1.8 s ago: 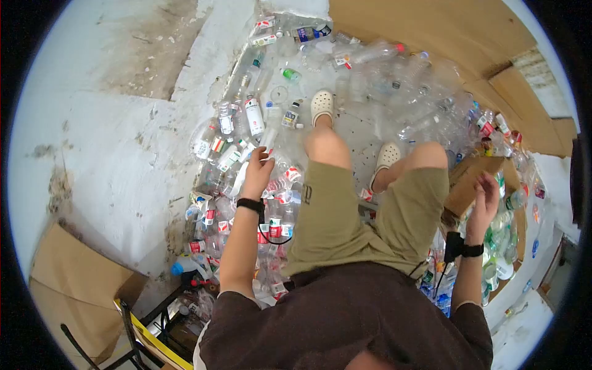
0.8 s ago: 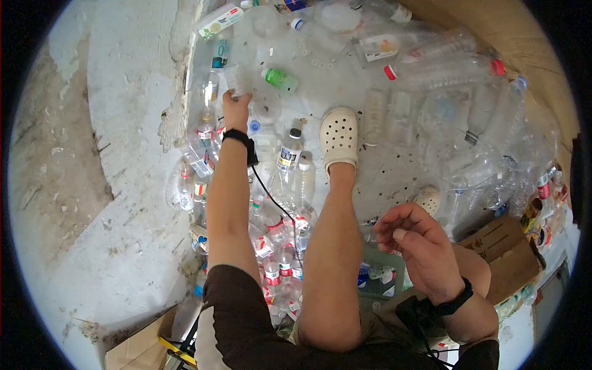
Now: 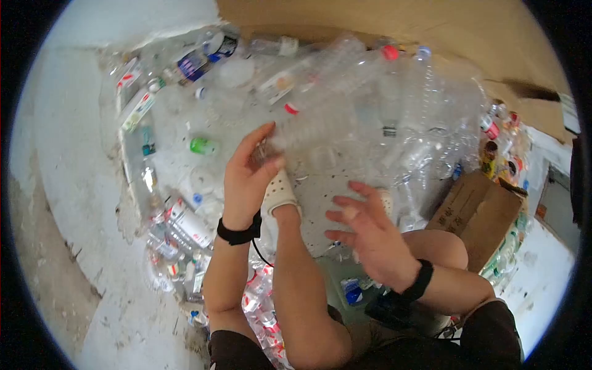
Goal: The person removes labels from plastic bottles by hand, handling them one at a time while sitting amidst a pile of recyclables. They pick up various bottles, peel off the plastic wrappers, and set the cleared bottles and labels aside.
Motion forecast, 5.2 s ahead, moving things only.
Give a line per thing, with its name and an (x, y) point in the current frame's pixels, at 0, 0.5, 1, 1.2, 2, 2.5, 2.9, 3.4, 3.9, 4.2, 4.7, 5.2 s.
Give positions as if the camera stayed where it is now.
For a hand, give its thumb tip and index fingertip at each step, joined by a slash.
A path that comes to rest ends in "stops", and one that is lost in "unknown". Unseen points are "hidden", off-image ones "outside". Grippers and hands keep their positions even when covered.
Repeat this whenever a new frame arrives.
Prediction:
white-label tea bottle with green neck band: (138, 109) (138, 109) (138, 109) (138, 109) (199, 257) (479, 340) (499, 282) (496, 272) (494, 273) (495, 276) (505, 272) hidden
left hand: (282, 161)/(270, 127) (312, 100)/(309, 66) (198, 153)/(186, 137) (139, 126)/(127, 108) (241, 314)/(198, 283) outside outside outside outside outside outside outside
right hand: (354, 206)/(353, 184) (338, 224)/(331, 208) (323, 240)/(311, 223) (320, 231)/(310, 218) (321, 303)/(306, 262) (465, 367)/(480, 341) (497, 292)/(500, 286) (485, 287)/(495, 283) (499, 288)/(494, 276) (496, 291)/(494, 281) (503, 288)/(499, 279) (500, 303)/(496, 297)

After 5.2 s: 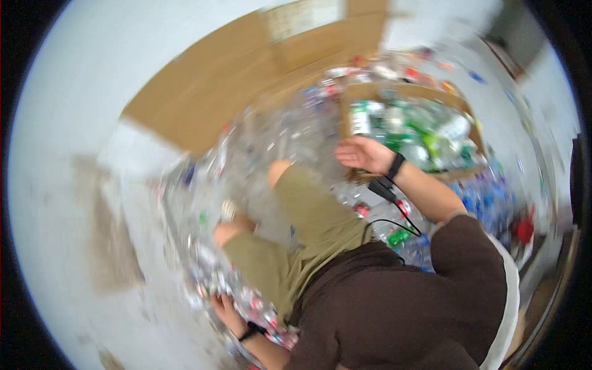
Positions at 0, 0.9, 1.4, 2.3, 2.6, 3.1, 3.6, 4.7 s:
clear bottle with red-white label and white cap: (158, 189) (158, 189) (158, 188) (181, 222) (196, 266) (212, 295) (215, 312) hidden
left hand: (224, 294)/(217, 288) (192, 215)/(186, 213) (154, 185)/(144, 178) (198, 246)/(175, 248) (217, 284)/(190, 270) (228, 306)/(199, 295) (240, 313)/(212, 313) (214, 289)/(210, 286)
right hand: (349, 139)/(340, 143) (210, 188)/(209, 191) (215, 173)/(216, 177) (172, 210)/(175, 210) (199, 285)/(178, 256) (214, 308)/(191, 288) (207, 321)/(196, 306) (222, 212)/(222, 213)

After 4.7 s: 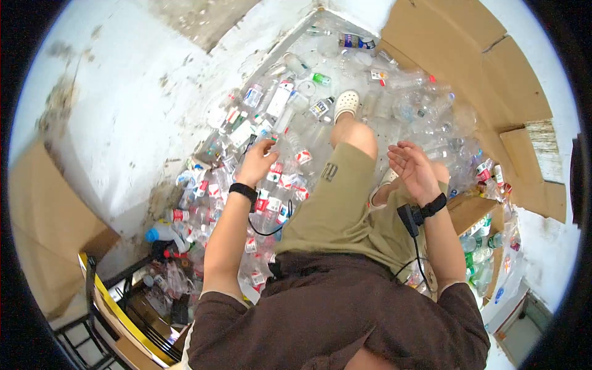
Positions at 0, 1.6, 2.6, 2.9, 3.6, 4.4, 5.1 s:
clear bottle with teal label: (296, 63) (328, 51) (500, 245) (473, 285) hidden hidden hidden
left hand: (276, 153)/(273, 142) (327, 57)/(326, 56) (371, 150)/(363, 121) (336, 160)/(330, 137) (325, 150)/(320, 133) (342, 70)/(337, 61) (350, 55)/(349, 39)
right hand: (408, 148)/(401, 144) (392, 90)/(386, 90) (496, 253)/(499, 241) (465, 292)/(472, 299) (456, 239)/(458, 232) (387, 88)/(384, 86) (394, 91)/(390, 88)

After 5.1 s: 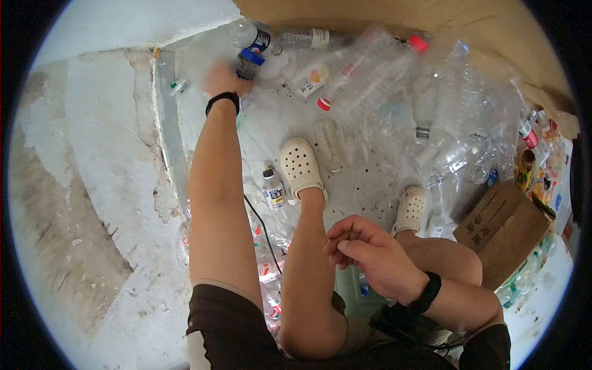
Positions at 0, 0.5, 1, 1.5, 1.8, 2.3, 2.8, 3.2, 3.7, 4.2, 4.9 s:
jar with blue lid and blue label: (247, 66) (253, 89) (187, 261) (273, 338) outside hidden hidden hidden hidden hidden hidden
clear Pepsi bottle: (254, 39) (254, 39) (254, 39) (254, 39) (254, 39) (254, 39) (254, 39) (254, 39) (254, 39) (248, 146) outside
blue Pepsi label: (261, 41) (261, 41) (261, 41) (261, 41) (261, 41) (261, 41) (261, 41) (261, 41) (261, 41) (258, 137) outside
left hand: (243, 84)/(221, 61) (258, 107)/(224, 86) (178, 295)/(181, 250) (268, 344)/(273, 337) outside (265, 344)/(267, 337) (270, 333)/(270, 324) (263, 278)/(261, 265) (270, 92)/(269, 62) (237, 170)/(232, 158) outside
right hand: (342, 244)/(332, 236) (346, 243)/(336, 236) (333, 247)/(325, 238) (352, 269)/(346, 272) (374, 242)/(368, 249) (375, 254)/(371, 258) (365, 287)/(361, 280) (337, 299)/(327, 292) (334, 239)/(325, 233) (356, 253)/(345, 238) outside

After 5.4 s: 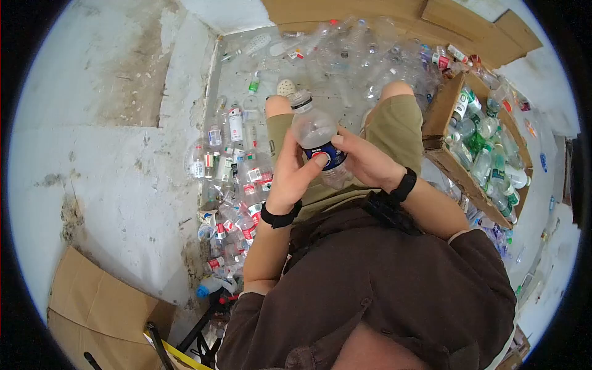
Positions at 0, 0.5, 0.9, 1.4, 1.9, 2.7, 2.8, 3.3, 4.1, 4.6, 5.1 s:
clear Pepsi bottle: (317, 139) (326, 135) (326, 133) (323, 132) (325, 135) (324, 133) (319, 129) (311, 124) (304, 149) (265, 154) (294, 121)
blue Pepsi label: (325, 155) (329, 149) (330, 148) (327, 152) (329, 150) (331, 149) (338, 155) (334, 150) (342, 150) (385, 119) (380, 146)
left hand: (327, 157)/(313, 118) (335, 150)/(326, 117) (336, 148)/(325, 112) (333, 150)/(320, 117) (333, 151)/(324, 117) (328, 144)/(319, 116) (327, 141)/(319, 112) (321, 141)/(309, 109) (290, 154)/(302, 121) (255, 150)/(256, 130) (289, 113)/(295, 110)
right hand: (334, 137)/(313, 127) (340, 142)/(321, 127) (338, 137)/(322, 121) (337, 142)/(319, 124) (338, 145)/(321, 127) (332, 148)/(326, 129) (333, 148)/(325, 128) (332, 146)/(332, 127) (354, 147)/(348, 140) (397, 121)/(389, 111) (384, 143)/(378, 132)

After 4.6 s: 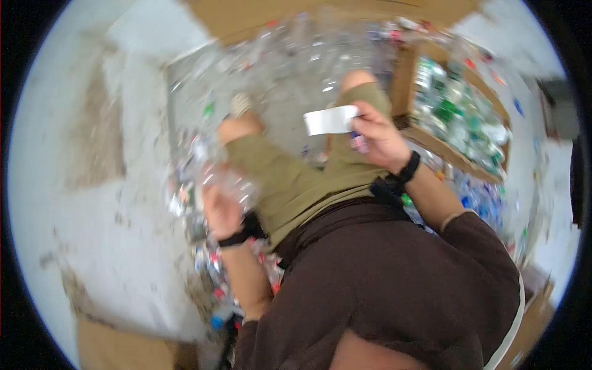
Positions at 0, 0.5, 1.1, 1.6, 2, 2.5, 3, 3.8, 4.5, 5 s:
clear Pepsi bottle: (229, 187) (251, 143) hidden hidden hidden hidden hidden hidden hidden hidden
blue Pepsi label: (340, 123) (343, 149) (376, 139) (365, 117) (397, 116) (405, 119) (430, 131) hidden hidden hidden
uncapped bottle with white and red label: (201, 153) (201, 153) (201, 153) (201, 153) (201, 153) (201, 153) (201, 153) (201, 153) (200, 146) (184, 114)
left hand: (217, 188)/(214, 165) (242, 137)/(248, 132) (291, 90)/(274, 87) (208, 194)/(204, 184) (213, 206)/(211, 198) (215, 216)/(211, 207) (213, 219)/(210, 210) (222, 168)/(220, 166) (212, 157)/(197, 162) (196, 133)/(186, 125)
right hand: (354, 121)/(344, 111) (347, 143)/(338, 134) (385, 130)/(380, 120) (383, 115)/(379, 108) (408, 113)/(405, 106) (419, 116)/(414, 109) (440, 129)/(437, 124) (407, 103)/(402, 105) (279, 72)/(277, 75) (257, 79)/(253, 79)

